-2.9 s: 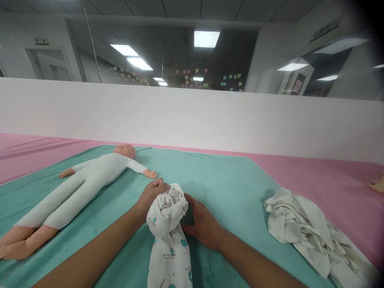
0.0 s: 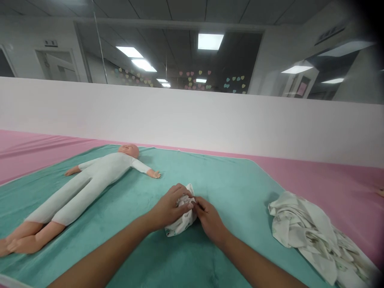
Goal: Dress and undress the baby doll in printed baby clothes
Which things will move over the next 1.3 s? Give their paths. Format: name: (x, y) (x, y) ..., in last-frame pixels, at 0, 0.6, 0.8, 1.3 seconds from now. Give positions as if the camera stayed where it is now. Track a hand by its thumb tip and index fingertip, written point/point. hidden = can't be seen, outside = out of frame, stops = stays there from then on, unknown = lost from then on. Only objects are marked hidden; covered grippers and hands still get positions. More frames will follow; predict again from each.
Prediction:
left hand: (191, 205)/(193, 200) (192, 216)/(195, 210) (189, 212)/(191, 212) (188, 210)/(190, 205)
right hand: (193, 201)/(191, 209) (195, 199)/(194, 206) (193, 198)/(194, 199) (191, 201)/(186, 198)

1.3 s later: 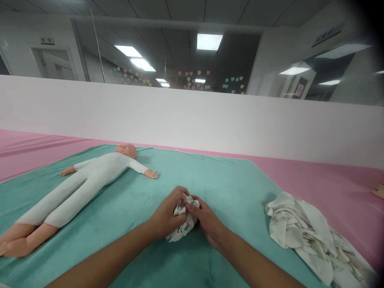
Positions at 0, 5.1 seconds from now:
white long-sleeved baby shirt: (301, 228) (262, 243)
left hand: (185, 211)/(187, 206) (237, 233)/(224, 218)
right hand: (188, 202)/(183, 198) (297, 197)/(268, 191)

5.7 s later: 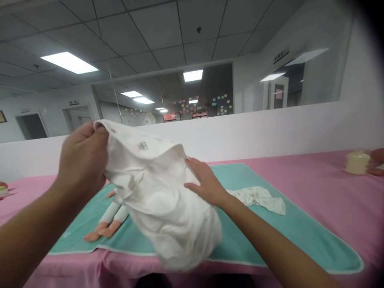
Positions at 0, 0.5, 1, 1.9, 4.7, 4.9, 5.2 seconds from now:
white long-sleeved baby shirt: (165, 200) (94, 206) (170, 211) (192, 191) hidden (191, 198) (194, 189)
white baby pants with faint print: (258, 198) (257, 197) (248, 194) stops
left hand: (111, 129)/(121, 132) (131, 137)/(121, 148) (198, 164)/(187, 169) (161, 204)/(159, 208) unknown
right hand: (190, 185)/(188, 164) (244, 196)/(244, 195) (207, 196)/(196, 189) (213, 139)/(210, 144) unknown

